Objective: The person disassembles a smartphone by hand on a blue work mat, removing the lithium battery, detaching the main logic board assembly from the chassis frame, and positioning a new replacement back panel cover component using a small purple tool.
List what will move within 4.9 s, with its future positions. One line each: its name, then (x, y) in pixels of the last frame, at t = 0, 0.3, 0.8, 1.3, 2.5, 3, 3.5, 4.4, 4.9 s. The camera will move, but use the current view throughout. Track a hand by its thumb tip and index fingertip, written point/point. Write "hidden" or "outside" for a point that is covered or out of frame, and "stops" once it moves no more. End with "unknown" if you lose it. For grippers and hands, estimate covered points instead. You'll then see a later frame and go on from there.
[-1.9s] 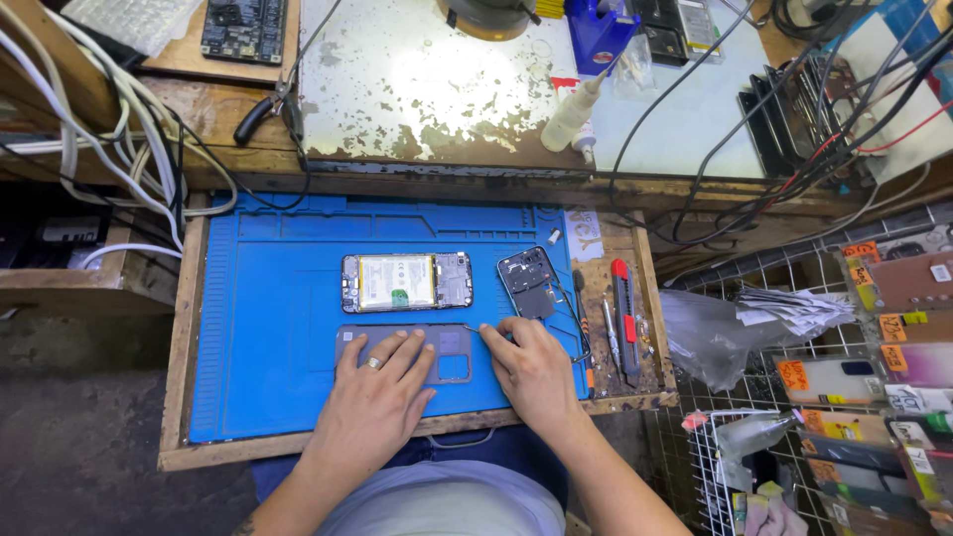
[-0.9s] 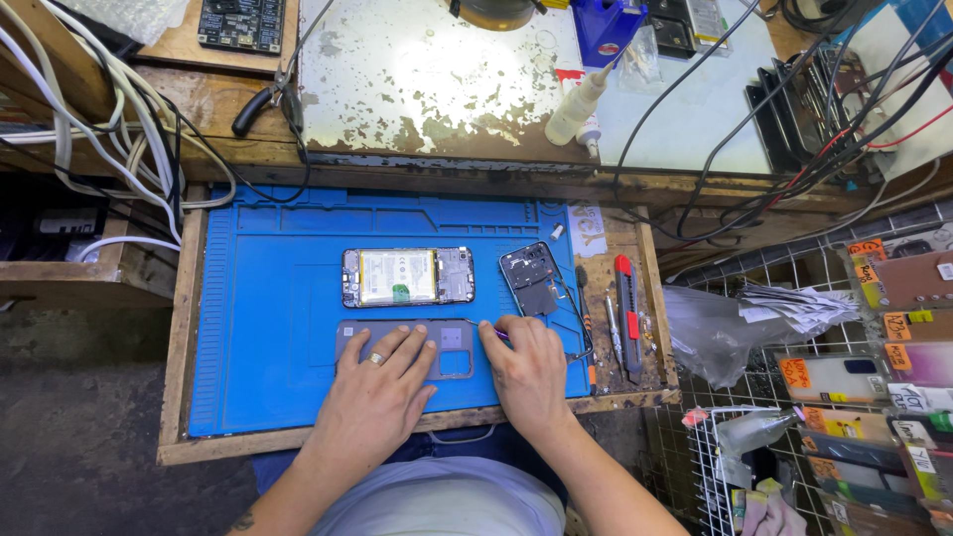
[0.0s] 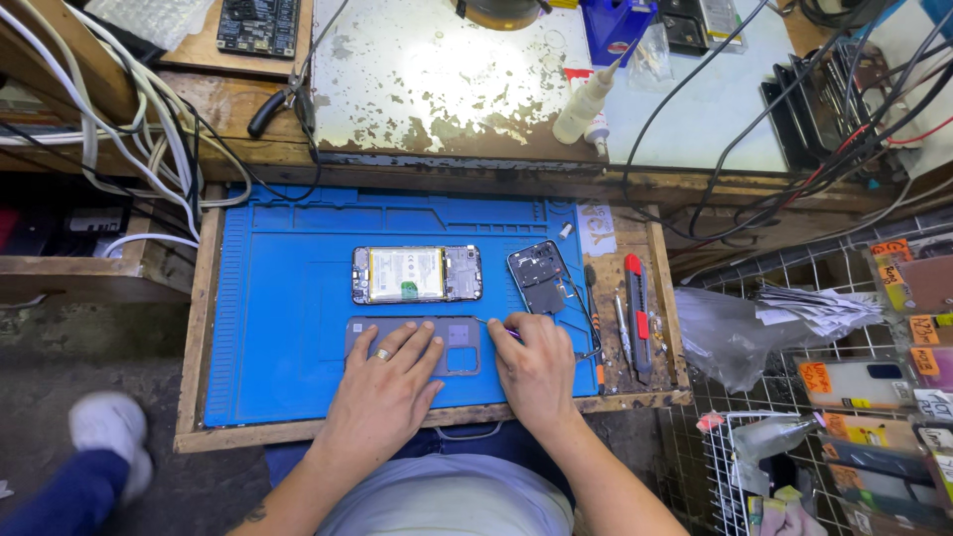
small purple tool: (514, 333) (511, 333) (511, 332) (510, 332) (508, 329) (508, 330) (510, 328) (508, 330) (494, 343)
left hand: (438, 387)/(436, 340) (440, 389)/(438, 341) (439, 387)/(437, 340) (439, 388)/(438, 341) (441, 388)/(438, 340) (442, 388)/(440, 341) (440, 386)/(437, 340) (461, 334)/(460, 329) (452, 333)/(456, 325)

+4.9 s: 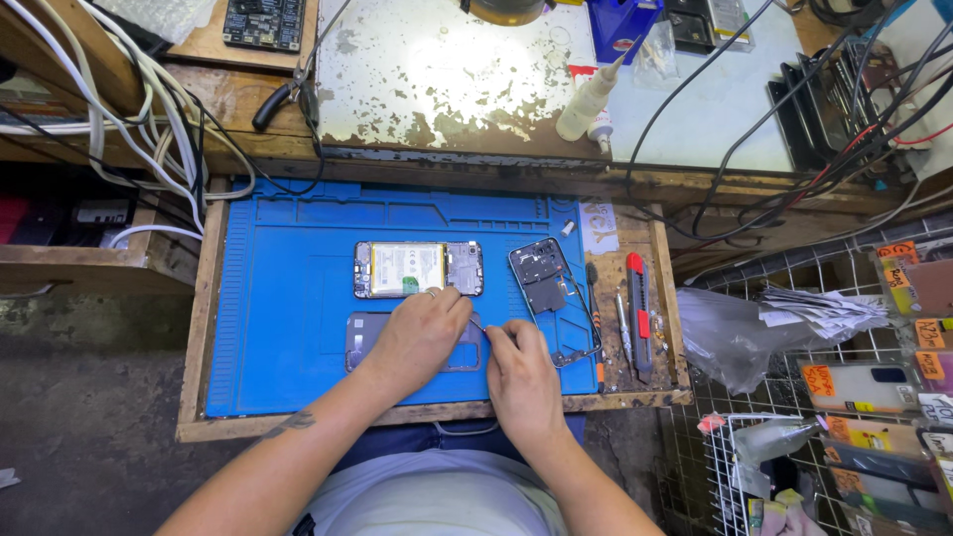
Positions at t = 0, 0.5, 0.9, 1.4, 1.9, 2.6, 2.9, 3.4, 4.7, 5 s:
purple phone back cover: (414, 342) (416, 343) (416, 343) (411, 340) (417, 349) (450, 348) (457, 357) (452, 363) (451, 382) (446, 382)
small purple tool: (496, 341) (492, 335) (482, 337) (484, 332) (491, 326) (507, 320) (504, 321) (490, 323) (469, 326) (467, 333)
left hand: (455, 330)/(458, 322) (453, 327)/(458, 316) (456, 315)/(456, 306) (429, 322)/(423, 305) (434, 323)/(423, 313) (451, 306)/(459, 282) (454, 320)/(471, 297) (454, 327)/(469, 308) (434, 306)/(438, 315) (433, 305)/(438, 315)
right hand: (495, 351)/(492, 326) (488, 350)/(486, 322) (482, 344)/(479, 321) (487, 344)/(484, 320) (494, 334)/(490, 312) (505, 329)/(506, 306) (500, 325)/(502, 301) (485, 324)/(487, 305) (468, 333)/(457, 313) (461, 341)/(458, 323)

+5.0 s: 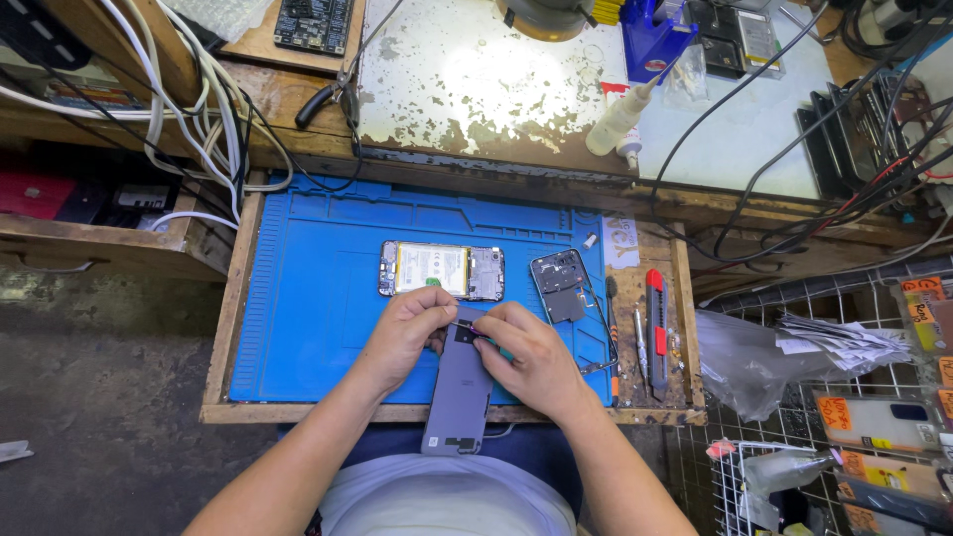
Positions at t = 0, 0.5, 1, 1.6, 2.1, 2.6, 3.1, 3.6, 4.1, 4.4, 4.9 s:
purple phone back cover: (460, 386) (443, 370) (442, 371) (440, 372) (438, 373) (432, 375) (421, 377) stops
left hand: (452, 309)/(457, 319) (452, 341)/(470, 301) (453, 342)/(464, 320) (454, 341)/(466, 320) (457, 320)/(466, 308) (460, 316)/(461, 311) (458, 323)/(454, 317) (450, 332)/(449, 316) (449, 331)/(448, 317) (448, 332)/(449, 317) (449, 333)/(451, 302)
right hand: (479, 346)/(478, 327) (485, 333)/(485, 315) (489, 328)/(486, 311) (485, 334)/(489, 317) (479, 330)/(484, 315) (479, 335)/(482, 319) (476, 338)/(478, 325) (470, 340)/(474, 318) (473, 343)/(473, 321) (479, 339)/(475, 322) (478, 337)/(474, 323)

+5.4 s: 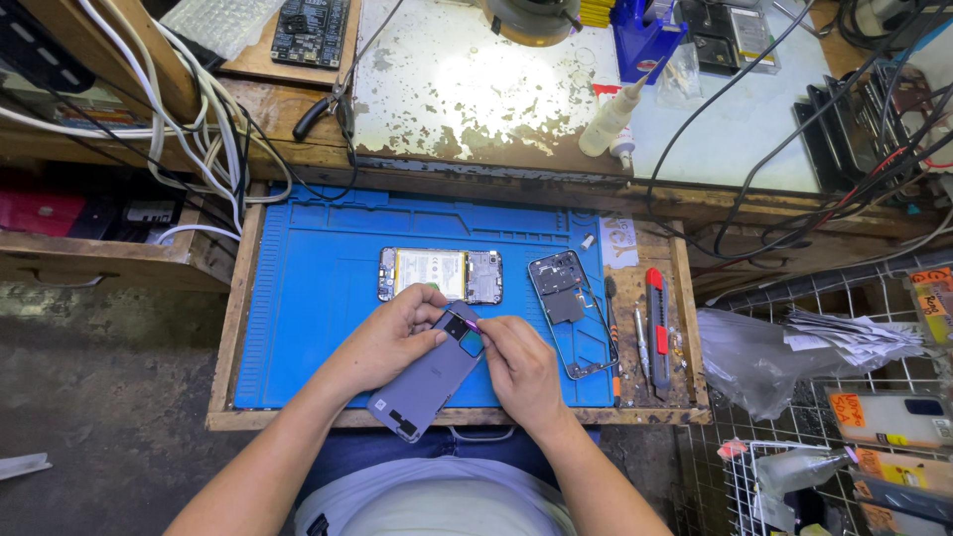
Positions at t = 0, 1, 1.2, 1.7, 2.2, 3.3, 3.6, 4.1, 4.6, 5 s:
purple phone back cover: (427, 374) (424, 363) (435, 356) stops
small purple tool: (479, 329) (491, 346) (499, 344) stops
left hand: (444, 336)/(448, 305) (435, 335)/(450, 311) (451, 334)/(460, 318) (428, 394)/(418, 350) stops
right hand: (482, 336)/(480, 322) (495, 355)/(499, 336) (499, 359)/(504, 341) (508, 354)/(503, 332) (509, 351)/(507, 329) (493, 355)/(500, 333) (494, 353)/(496, 334) (497, 351)/(498, 331) stops

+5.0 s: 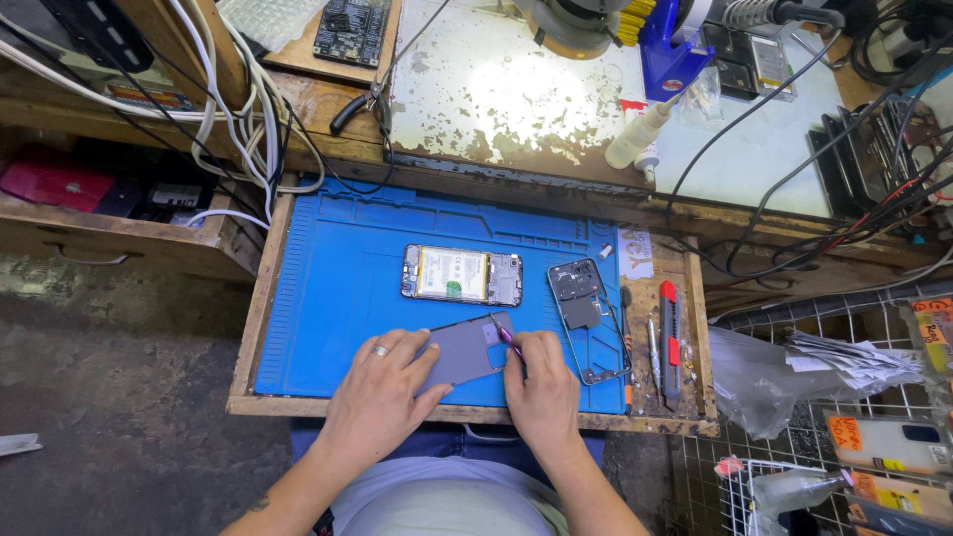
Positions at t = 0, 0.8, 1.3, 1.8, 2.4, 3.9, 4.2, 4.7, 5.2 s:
left hand: (445, 392)/(433, 348) (448, 391)/(435, 347) (448, 391)/(436, 348) (448, 393)/(436, 349) (448, 392)/(435, 349) (463, 382)/(462, 349) (474, 377)/(473, 343) (457, 338)/(455, 319) (462, 381)/(455, 333)
right hand: (512, 351)/(517, 337) (518, 351)/(516, 331) (524, 356)/(523, 335) (532, 362)/(531, 342) (535, 364)/(537, 344) (540, 366)/(541, 358) (535, 370)/(538, 361) (546, 364)/(545, 354) (550, 357)/(549, 349)

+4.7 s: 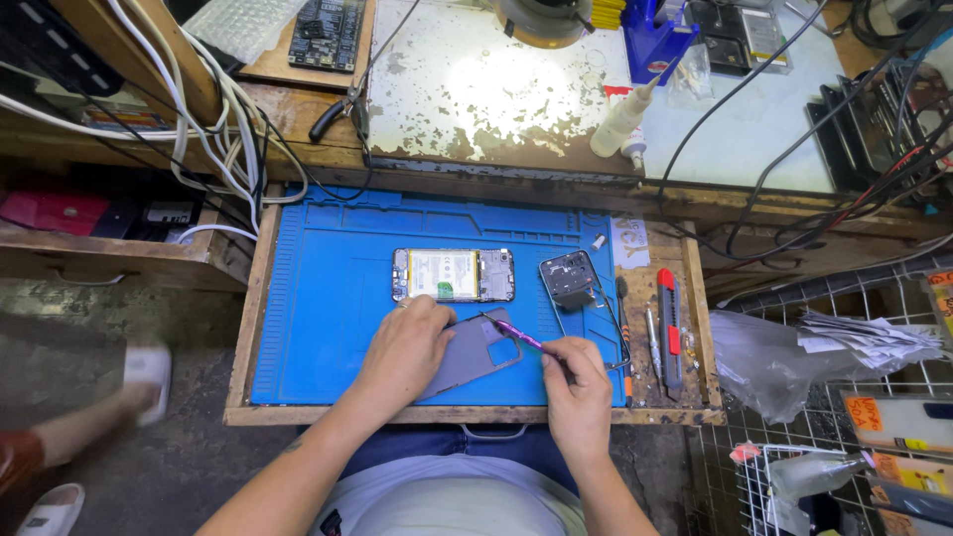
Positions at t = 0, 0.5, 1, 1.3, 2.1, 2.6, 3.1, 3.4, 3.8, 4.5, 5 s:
purple phone back cover: (459, 353) (462, 355) (464, 347) (485, 359) (479, 365) stops
small purple tool: (524, 338) (527, 338) (535, 328) (534, 307) (524, 318) (522, 318) (519, 320) (520, 322) (516, 326) stops
left hand: (455, 336)/(452, 318) (461, 380)/(452, 332) (454, 326)/(450, 324) (471, 338)/(484, 323) (464, 349)/(472, 334) (460, 348)/(468, 335) stops
right hand: (546, 358)/(545, 348) (551, 351)/(550, 342) (554, 349)/(559, 333) (570, 312)/(573, 299) (558, 319)/(553, 312) (554, 325)/(549, 318) (553, 321)/(547, 316) (548, 329)/(544, 323) (547, 326)/(540, 324) (543, 330)/(534, 327) (543, 335)/(533, 331)

